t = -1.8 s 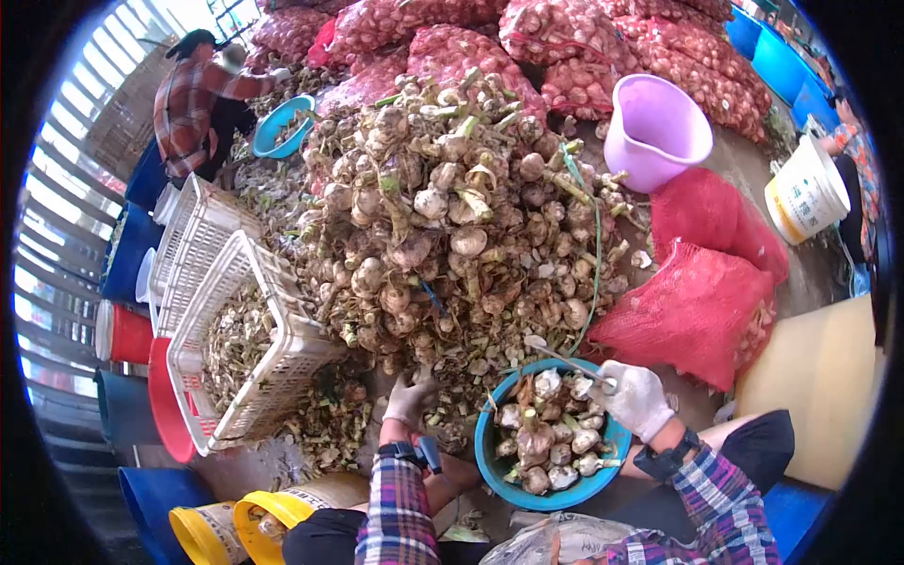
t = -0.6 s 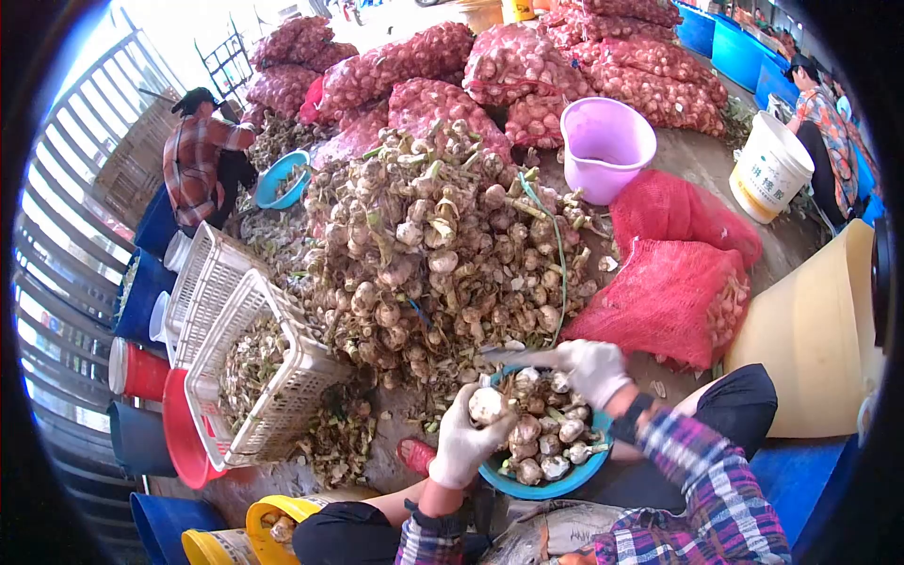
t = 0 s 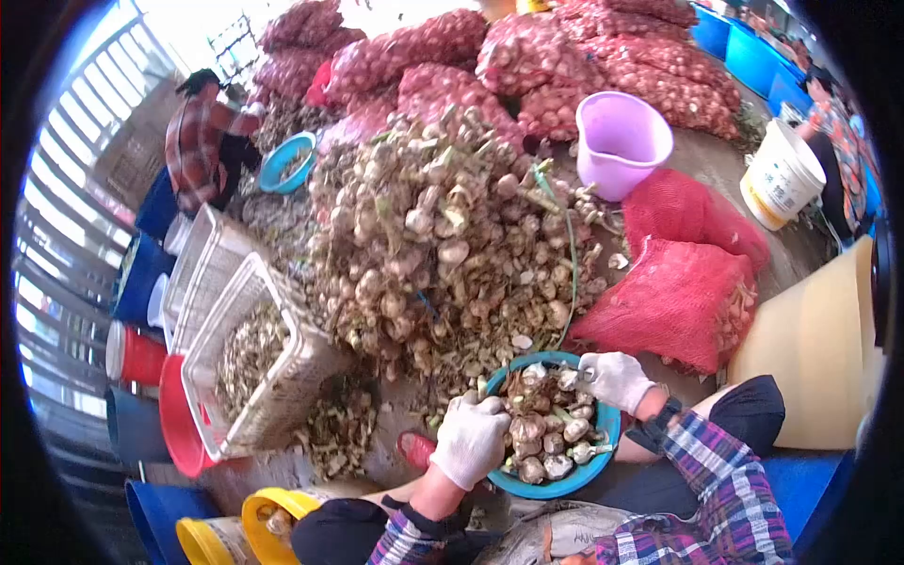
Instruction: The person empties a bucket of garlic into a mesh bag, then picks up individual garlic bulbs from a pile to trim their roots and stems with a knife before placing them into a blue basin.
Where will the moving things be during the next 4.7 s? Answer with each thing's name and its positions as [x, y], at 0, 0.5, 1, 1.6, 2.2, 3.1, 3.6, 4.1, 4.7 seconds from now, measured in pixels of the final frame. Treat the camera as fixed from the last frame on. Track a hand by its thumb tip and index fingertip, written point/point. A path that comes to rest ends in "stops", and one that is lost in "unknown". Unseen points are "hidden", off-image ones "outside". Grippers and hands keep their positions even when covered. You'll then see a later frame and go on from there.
steel knife: [554, 366] [537, 359] [538, 366] [519, 364] [507, 418] [574, 352] [533, 343] [518, 390] [558, 358]
garlic bulb: hidden hidden hidden [498, 349] [507, 392] hidden hidden hidden hidden
garlic bulb: hidden hidden hidden hidden hidden hidden hidden [510, 367] [534, 424]
left hand: [501, 433]/[502, 429] [411, 379]/[383, 365] [419, 378]/[394, 384] [505, 374]/[498, 333] [513, 390]/[513, 372] [490, 392]/[480, 379] [379, 403]/[359, 399] [526, 389]/[505, 349] [558, 439]/[541, 397]
right hand: [574, 383]/[582, 377] [563, 377]/[572, 370] [556, 383]/[565, 376] [552, 374]/[559, 367] [555, 402]/[553, 393] [578, 366]/[588, 360] [554, 364]/[562, 358] [559, 391]/[561, 381] [597, 369]/[595, 370]

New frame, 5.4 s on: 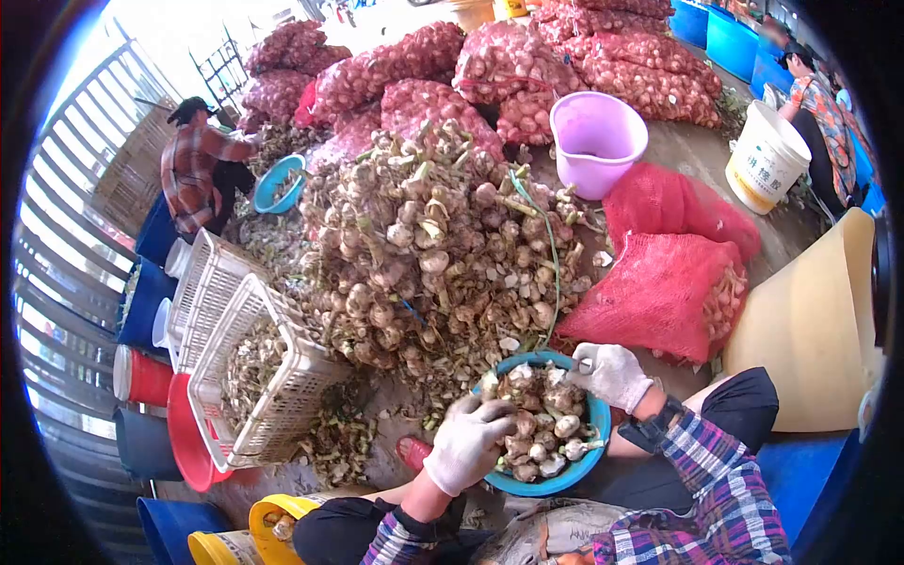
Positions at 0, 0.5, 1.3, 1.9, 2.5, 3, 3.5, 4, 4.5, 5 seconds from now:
steel knife: [551, 356] [545, 332] [507, 409] [521, 361] [528, 345] [563, 318] [570, 301] [562, 312] [513, 402] [529, 385]
garlic bulb: hidden hidden [514, 388] [516, 402] [520, 364] hidden hidden hidden hidden hidden
garlic bulb: hidden hidden hidden hidden hidden [492, 316] [500, 332] [532, 368] [520, 375] [523, 376]
left hand: [501, 444]/[518, 429] [477, 320]/[454, 308] [527, 398]/[516, 375] [531, 415]/[527, 393] [522, 380]/[520, 383] [505, 330]/[486, 314] [511, 338]/[491, 319] [551, 382]/[537, 346] [529, 386]/[519, 365] [537, 391]/[528, 375]
right hand: [566, 378]/[577, 370] [571, 357]/[580, 349] [552, 399]/[554, 392] [555, 378]/[564, 372] [555, 371]/[564, 365] [573, 352]/[585, 348] [559, 343]/[568, 345] [559, 364]/[560, 360] [566, 384]/[559, 373] [576, 362]/[577, 362]

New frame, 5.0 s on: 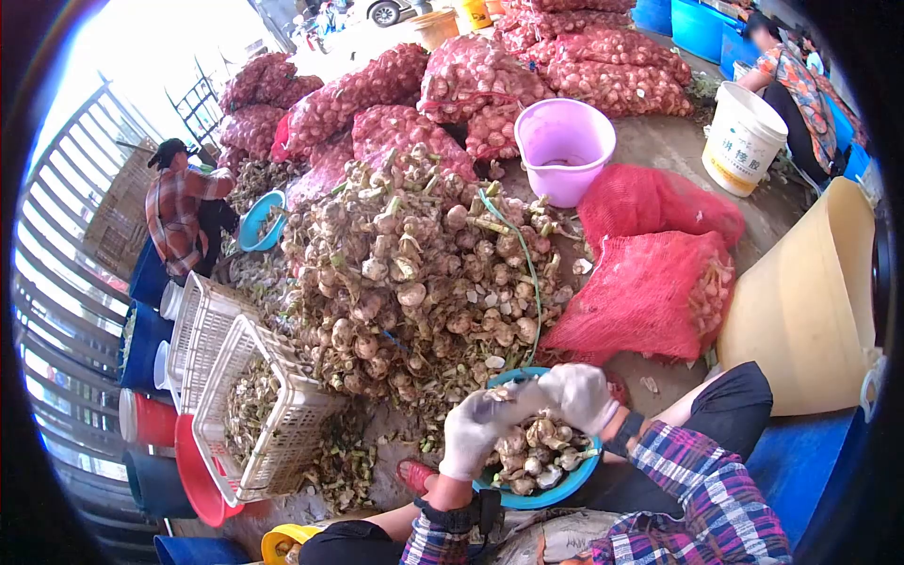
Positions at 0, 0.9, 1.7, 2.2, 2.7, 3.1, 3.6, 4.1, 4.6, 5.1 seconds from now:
steel knife: [508, 405] [538, 345] [540, 325] [515, 362] [481, 416] [525, 367] [532, 373] [541, 318] [503, 378] [506, 410]
garlic bulb: hidden hidden hidden [499, 358] [490, 392] [492, 408] [480, 412] hidden hidden hidden
garlic bulb: hidden hidden hidden hidden hidden hidden hidden hidden [495, 362] [489, 395]
left hand: [512, 413]/[503, 398] [507, 407]/[503, 397] [509, 323]/[484, 319] [503, 377]/[498, 353] [497, 392]/[487, 369] [517, 427]/[497, 399] [493, 440]/[505, 415] [509, 353]/[500, 332] [505, 380]/[495, 353] [514, 414]/[493, 380]
right hand: [554, 378]/[555, 378] [551, 380]/[560, 376] [548, 363]/[561, 360] [541, 379]/[548, 371] [536, 403]/[532, 396] [561, 375]/[562, 374] [554, 389]/[561, 385] [567, 352]/[579, 347] [543, 379]/[546, 375] [549, 387]/[552, 387]

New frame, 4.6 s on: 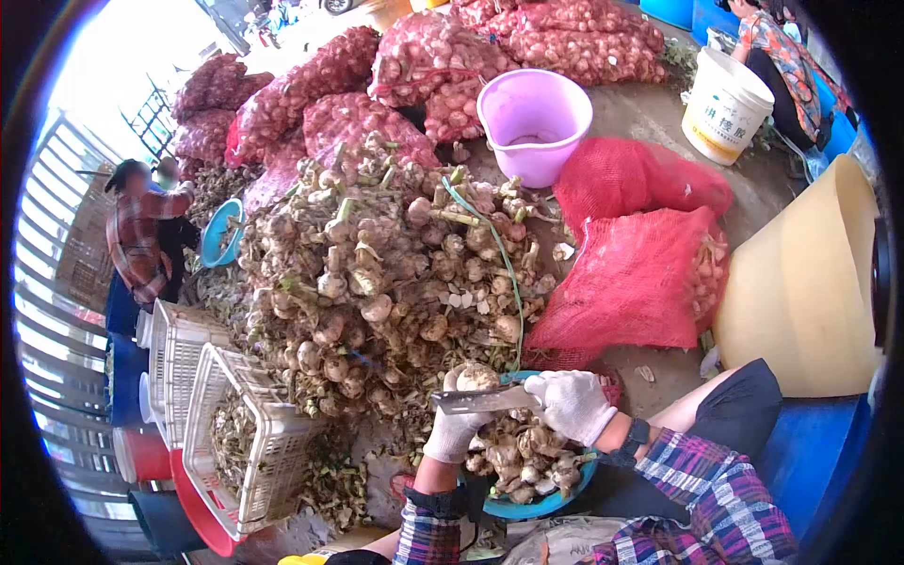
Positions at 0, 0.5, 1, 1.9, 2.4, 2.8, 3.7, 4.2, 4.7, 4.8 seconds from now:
steel knife: [487, 401] [493, 439] [512, 386] [536, 340] [534, 350] [541, 342] [502, 438] [480, 470] [517, 393] [488, 449]
garlic bulb: [476, 380] [473, 427] [479, 441] hidden hidden hidden hidden hidden hidden hidden
garlic bulb: hidden hidden hidden hidden hidden [471, 366] [483, 433] [478, 438] [453, 463] [458, 459]
left hand: [490, 398]/[475, 369] [503, 446]/[475, 409] [506, 464]/[504, 454] [487, 371]/[487, 353] [521, 350]/[514, 337] [478, 371]/[473, 355] [510, 452]/[474, 404] [505, 458]/[468, 415] [491, 488]/[447, 436] [490, 482]/[454, 430]
right hand: [533, 398]/[535, 393] [541, 409]/[543, 409] [550, 397]/[558, 392] [565, 369]/[576, 363] [558, 377]/[572, 371] [549, 372]/[565, 366] [539, 437]/[543, 426] [537, 448]/[529, 443] [554, 399]/[563, 398] [531, 441]/[541, 434]

